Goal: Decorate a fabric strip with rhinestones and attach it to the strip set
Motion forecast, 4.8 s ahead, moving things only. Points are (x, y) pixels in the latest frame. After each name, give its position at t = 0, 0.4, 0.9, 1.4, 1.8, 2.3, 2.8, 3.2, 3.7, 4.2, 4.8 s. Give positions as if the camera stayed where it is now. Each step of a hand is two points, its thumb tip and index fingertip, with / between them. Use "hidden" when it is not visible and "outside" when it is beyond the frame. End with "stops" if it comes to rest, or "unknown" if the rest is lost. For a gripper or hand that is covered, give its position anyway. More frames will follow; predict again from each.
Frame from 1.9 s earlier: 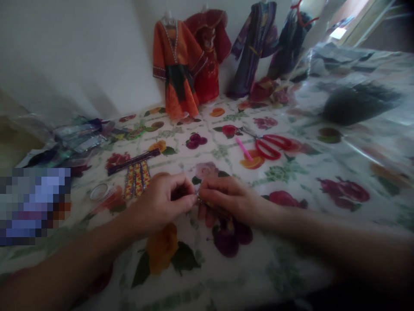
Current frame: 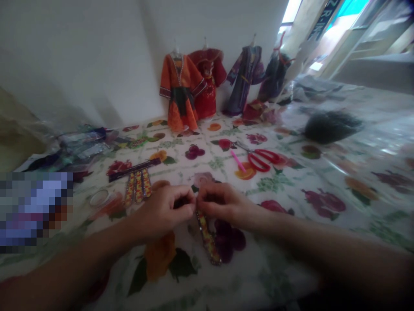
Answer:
yellow patterned fabric strip with rhinestone edging: (208, 237) (203, 237) (203, 241) (203, 240) (203, 241) (200, 240) (199, 242) (199, 238) (197, 240) stops
left hand: (194, 209)/(191, 214) (191, 209)/(187, 214) (193, 211)/(189, 217) (194, 211)/(189, 218) (195, 212)/(190, 218) (198, 206)/(191, 215) (196, 209)/(191, 219) (195, 206)/(194, 218) (196, 209)/(190, 220) stops

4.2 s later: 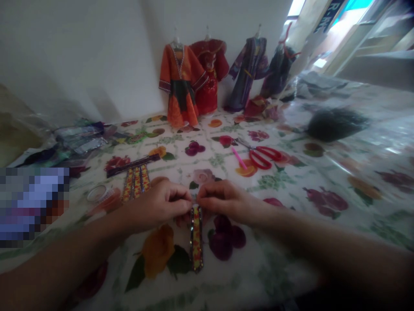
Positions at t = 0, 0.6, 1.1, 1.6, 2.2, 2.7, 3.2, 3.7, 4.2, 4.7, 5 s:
yellow patterned fabric strip with rhinestone edging: (197, 237) (196, 239) (196, 237) (196, 240) (197, 239) (196, 238) (197, 238) (197, 237) (197, 234) (197, 222) (196, 219)
left hand: (194, 206)/(191, 218) (194, 209)/(191, 219) (193, 206)/(191, 216) (193, 209)/(189, 219) (195, 207)/(190, 219) (193, 208)/(187, 217) (193, 208)/(191, 217) (194, 208)/(190, 216) (194, 207)/(192, 215) (196, 198)/(192, 205) (195, 196)/(191, 204)
right hand: (196, 203)/(200, 211) (195, 206)/(200, 213) (194, 204)/(201, 210) (197, 208)/(202, 213) (196, 205)/(203, 211) (198, 206)/(200, 211) (197, 204)/(202, 211) (196, 205)/(201, 211) (196, 203)/(202, 208) (198, 191)/(202, 199) (202, 187)/(205, 185)

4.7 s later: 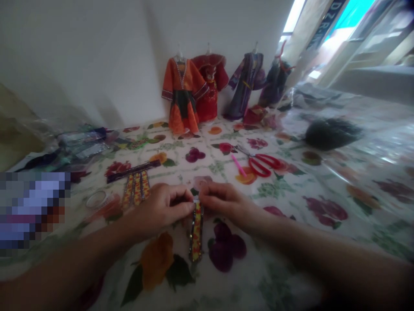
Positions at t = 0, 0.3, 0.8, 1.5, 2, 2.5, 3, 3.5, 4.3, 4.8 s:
yellow patterned fabric strip with rhinestone edging: (197, 231) (196, 228) (195, 233) (195, 235) (193, 238) stops
left hand: (196, 205)/(192, 212) (195, 203)/(192, 211) (196, 207)/(191, 215) (195, 210)/(190, 218) (194, 208)/(190, 218) (193, 210)/(189, 220) stops
right hand: (198, 199)/(202, 206) (202, 194)/(206, 192) (200, 209)/(200, 208) (201, 209)/(202, 210) (201, 210)/(201, 210) stops

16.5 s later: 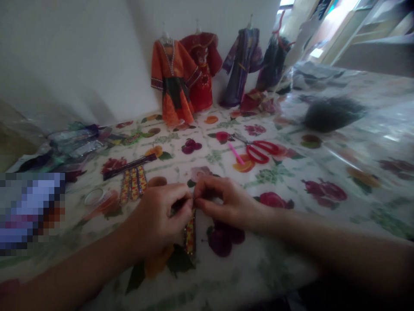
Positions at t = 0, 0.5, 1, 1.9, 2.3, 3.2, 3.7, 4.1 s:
left hand: (187, 202)/(186, 214) (187, 201)/(188, 213) (190, 201)/(187, 214) (187, 200)/(186, 213) (188, 200)/(187, 214) (187, 193)/(191, 206) (189, 199)/(189, 204) (189, 199)/(188, 207)

